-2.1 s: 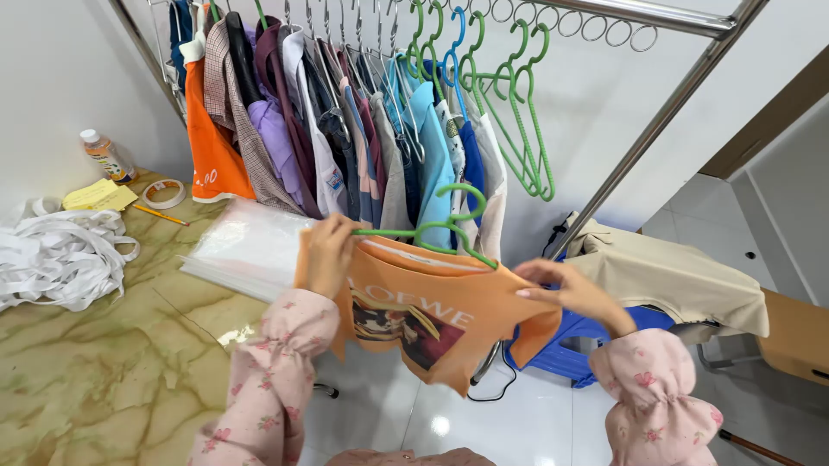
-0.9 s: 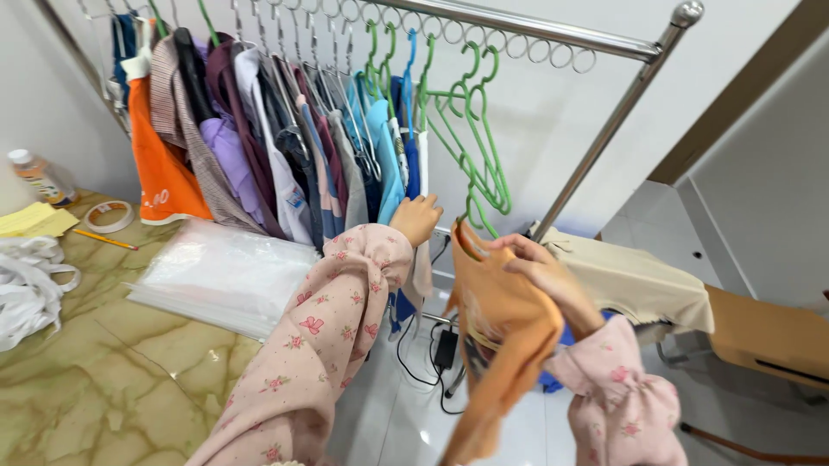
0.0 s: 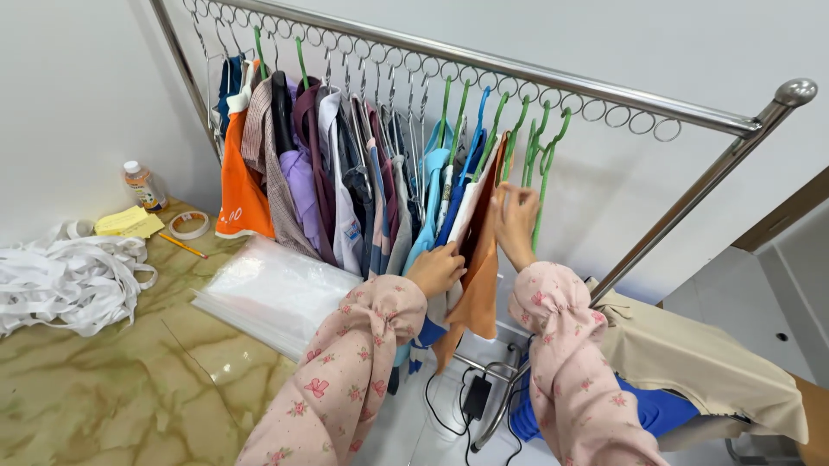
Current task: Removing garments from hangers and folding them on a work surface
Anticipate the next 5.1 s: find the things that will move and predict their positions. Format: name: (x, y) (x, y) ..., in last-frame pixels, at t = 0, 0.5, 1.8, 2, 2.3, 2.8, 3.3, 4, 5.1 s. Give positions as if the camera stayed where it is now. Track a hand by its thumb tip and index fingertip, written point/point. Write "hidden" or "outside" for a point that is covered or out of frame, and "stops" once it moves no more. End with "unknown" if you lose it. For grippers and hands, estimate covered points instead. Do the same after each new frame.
green plastic hanger: (530, 162) (517, 187) (213, 244) (92, 273) (13, 319) outside outside (157, 343) (376, 296)
black T-shirt with grey print: hidden hidden outside outside outside outside outside (17, 421) (314, 360)
left hand: (463, 270)/(458, 269) (475, 268)/(467, 270) (44, 328)/(71, 326) outside outside outside outside outside (314, 339)/(343, 341)
right hand: (495, 200)/(502, 190) (500, 203)/(517, 201) (232, 245)/(214, 249) (136, 268)/(114, 284) (68, 305)/(35, 317) (25, 345)/outside (17, 367)/(4, 380) (136, 357)/(144, 358) (351, 339)/(379, 336)

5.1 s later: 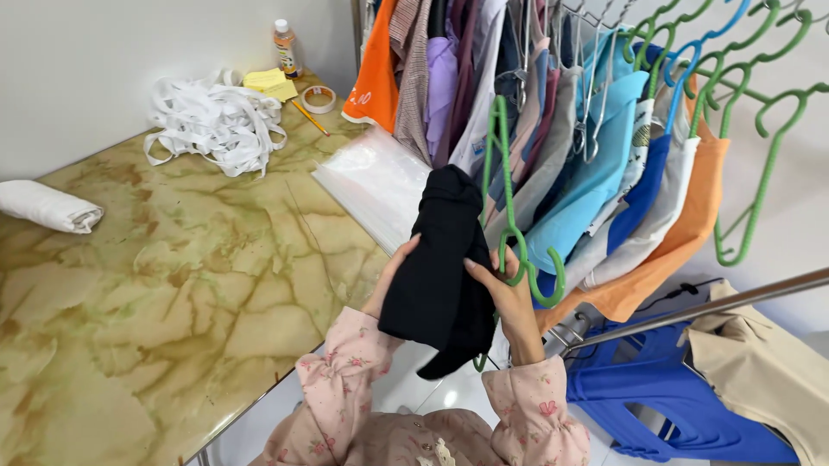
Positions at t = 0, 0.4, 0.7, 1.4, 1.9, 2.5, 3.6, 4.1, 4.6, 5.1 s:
green plastic hanger: (505, 227) (590, 227) (614, 222) (566, 245) (577, 226) (532, 237) (535, 267) (575, 268) (623, 248) (592, 263)
black T-shirt with grey print: (440, 272) (474, 293) (509, 298) (481, 324) (485, 294) (487, 315) (485, 338) (467, 326) (441, 323) (422, 345)
left hand: (440, 251)/(460, 261) (411, 249)/(431, 261) (436, 266)/(447, 270) (428, 255)/(430, 249) (457, 286)/(455, 283) (479, 253)/(480, 263) (475, 274)/(488, 281) (419, 240)/(428, 237) (457, 252)/(464, 257) (458, 259)/(462, 272)
right hand: (463, 261)/(492, 268) (546, 265)/(553, 257) (582, 285)/(591, 274) (559, 288)/(551, 280) (527, 250)/(544, 259) (512, 285)/(531, 289) (495, 279)/(517, 295) (546, 287)/(573, 303) (643, 265)/(606, 283) (571, 275)/(542, 295)

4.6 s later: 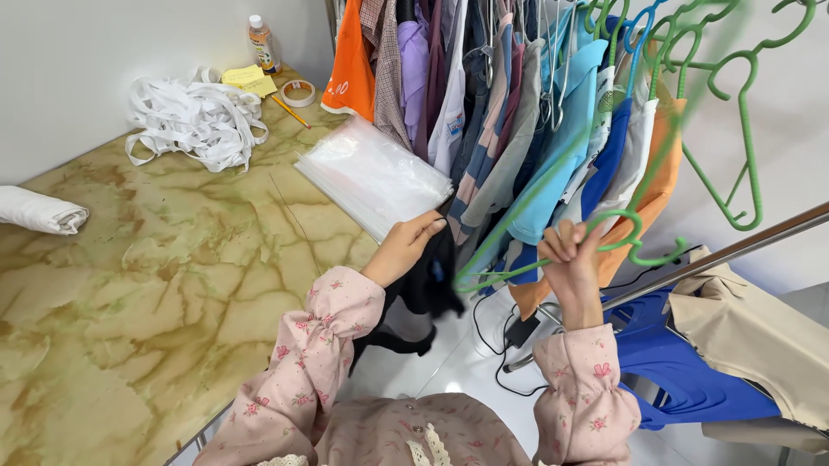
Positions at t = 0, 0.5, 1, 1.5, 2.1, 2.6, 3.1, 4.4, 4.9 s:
green plastic hanger: (589, 207) (561, 224) (475, 236) (473, 239) (496, 232) (499, 241) (500, 243) (591, 263) (695, 271)
black T-shirt with grey print: (421, 287) (404, 307) (415, 304) (411, 303) (440, 306) (447, 297) (459, 309) (585, 344) (723, 405)
left hand: (436, 224)/(443, 229) (436, 229)/(441, 243) (383, 205)/(391, 195) (397, 244)/(416, 249) (395, 278)/(401, 269) (374, 201)/(383, 210) (386, 216)/(376, 229) (527, 216)/(526, 216) (653, 218)/(674, 203)
right hand: (609, 221)/(575, 242) (543, 237)/(517, 259) (481, 239)/(482, 262) (506, 214)/(515, 245) (532, 205)/(546, 233) (532, 226)/(548, 257) (522, 224)/(551, 251) (722, 350)/(681, 321) outside/(797, 359)

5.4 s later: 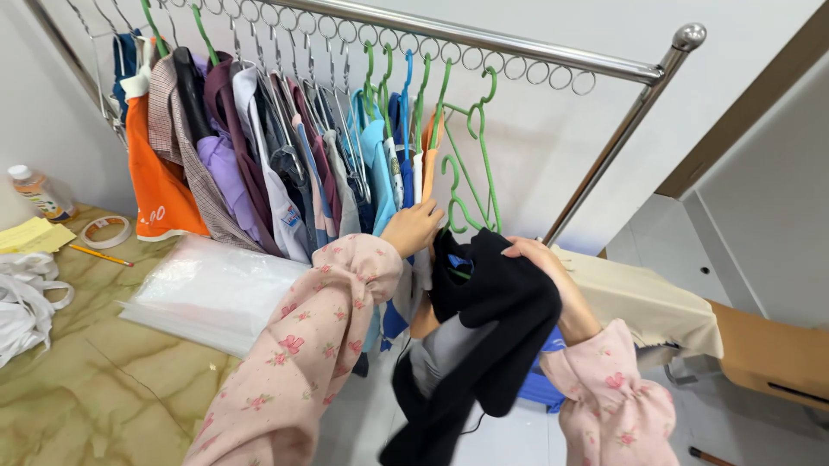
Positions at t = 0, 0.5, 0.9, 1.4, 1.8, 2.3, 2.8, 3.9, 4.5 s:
green plastic hanger: (460, 223) (470, 123) (464, 113) stops
green plastic hanger: (477, 153) (477, 153) (477, 153) (487, 141) (504, 140) (398, 164) (69, 277) outside (50, 370)
black T-shirt with grey print: (479, 330) (448, 257) (466, 219) stops
left hand: (437, 226)/(438, 217) (418, 233)/(417, 227) (425, 234)/(423, 230) (434, 248)/(426, 243) (439, 256)/(435, 254) (320, 242)/(323, 242) outside outside outside/(32, 417)
right hand: (500, 249)/(497, 237) (467, 180)/(462, 165) (463, 179)/(471, 167) (481, 185)/(476, 188) (495, 187)/(490, 194) (391, 253)/(391, 258) (141, 267)/(132, 284) outside (66, 373)/(72, 367)

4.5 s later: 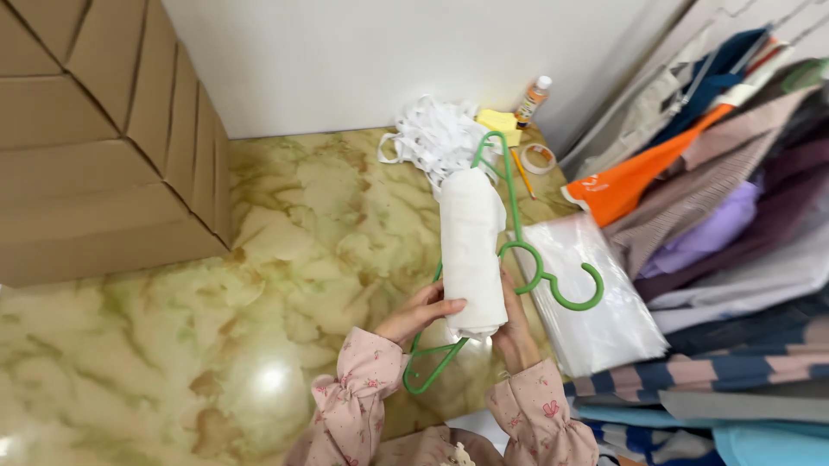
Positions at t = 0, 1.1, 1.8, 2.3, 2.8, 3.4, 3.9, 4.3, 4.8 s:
green plastic hanger: (499, 265) outside outside outside outside outside outside outside outside
white printed T-shirt: (471, 252) outside outside outside outside outside outside outside outside
left hand: (468, 302)/(463, 278) (519, 365)/(567, 360) (645, 417)/(634, 413) (680, 453)/(661, 454) outside outside outside (674, 456)/(673, 450) (687, 457)/(686, 459)
right hand: (490, 266)/(483, 256) (716, 457)/outside outside/(688, 460) outside outside outside outside outside outside

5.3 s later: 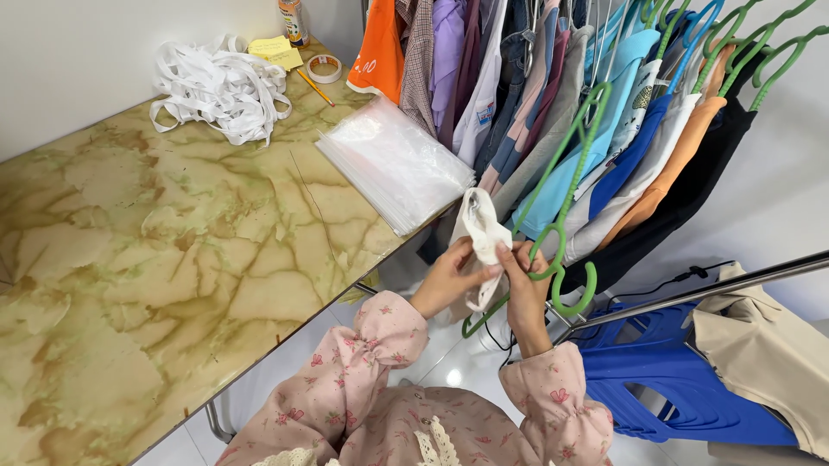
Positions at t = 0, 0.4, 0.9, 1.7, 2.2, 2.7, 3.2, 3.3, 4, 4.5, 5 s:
green plastic hanger: (547, 230) (543, 234) (569, 224) (555, 201) (520, 240) (503, 249) (518, 226) (530, 218) (537, 224) (508, 231) (585, 250)
white printed T-shirt: (479, 249) (481, 259) (466, 267) (420, 278) (420, 301) (449, 300) (470, 288) (475, 283) (480, 272) (457, 294) (542, 326)
left hand: (503, 272)/(493, 245) (483, 256)/(489, 255) (409, 221)/(405, 225) (459, 240)/(441, 251) (445, 230)/(437, 246) (399, 253)/(416, 249) (399, 243)/(392, 235) (397, 236)/(394, 229) (381, 226)/(380, 216) (417, 262)/(418, 229) (485, 230)/(484, 230)
right hand: (501, 241)/(522, 269) (504, 249)/(529, 270) (546, 254)/(556, 258) (603, 224)/(557, 227) (542, 241)/(507, 258) (531, 244)/(532, 255) (553, 220)/(561, 237) (562, 214)/(568, 232) (556, 228)/(567, 243) (529, 220)/(535, 237) (666, 337)/(658, 341)

